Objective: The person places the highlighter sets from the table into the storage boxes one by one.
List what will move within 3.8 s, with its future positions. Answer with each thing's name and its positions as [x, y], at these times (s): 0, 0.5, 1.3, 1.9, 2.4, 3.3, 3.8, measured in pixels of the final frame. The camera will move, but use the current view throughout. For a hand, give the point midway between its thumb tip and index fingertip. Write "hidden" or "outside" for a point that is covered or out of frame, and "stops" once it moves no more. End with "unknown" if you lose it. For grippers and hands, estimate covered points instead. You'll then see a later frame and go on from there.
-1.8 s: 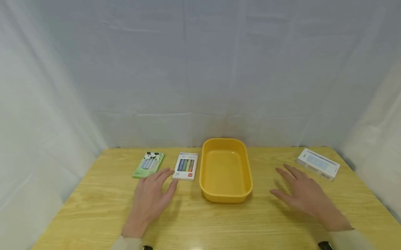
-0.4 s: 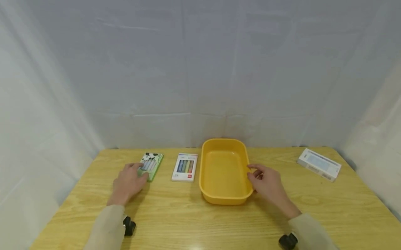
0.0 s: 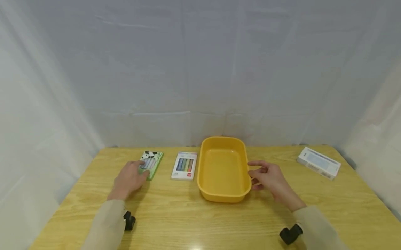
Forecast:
green cow-print highlighter pack: [148, 165] [148, 165] [148, 165] [149, 164] [148, 160] [156, 147] [167, 144]
left hand: [143, 165] [147, 165] [146, 162] [153, 161] [153, 158] [164, 149] [175, 147]

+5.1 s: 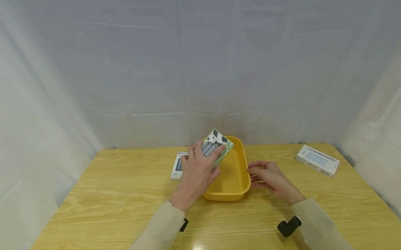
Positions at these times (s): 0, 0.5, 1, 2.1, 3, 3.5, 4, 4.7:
green cow-print highlighter pack: [212, 150] [217, 156] [219, 160] [223, 169] [226, 174] [227, 178] [227, 180] [227, 182]
left hand: [217, 155] [220, 161] [221, 165] [225, 175] [227, 180] [228, 182] stops

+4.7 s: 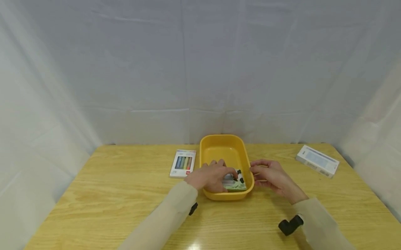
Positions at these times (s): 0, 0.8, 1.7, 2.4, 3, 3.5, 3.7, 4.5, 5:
left hand: [228, 183] [226, 183] [228, 168] [224, 166] [219, 162] [212, 160] [209, 158] [195, 155] [189, 154]

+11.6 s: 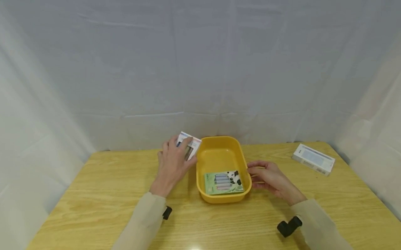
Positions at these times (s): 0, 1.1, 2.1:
white highlighter pack with multicolored pens: [184, 149] [192, 148] [199, 155]
left hand: [189, 146] [196, 148] [203, 155]

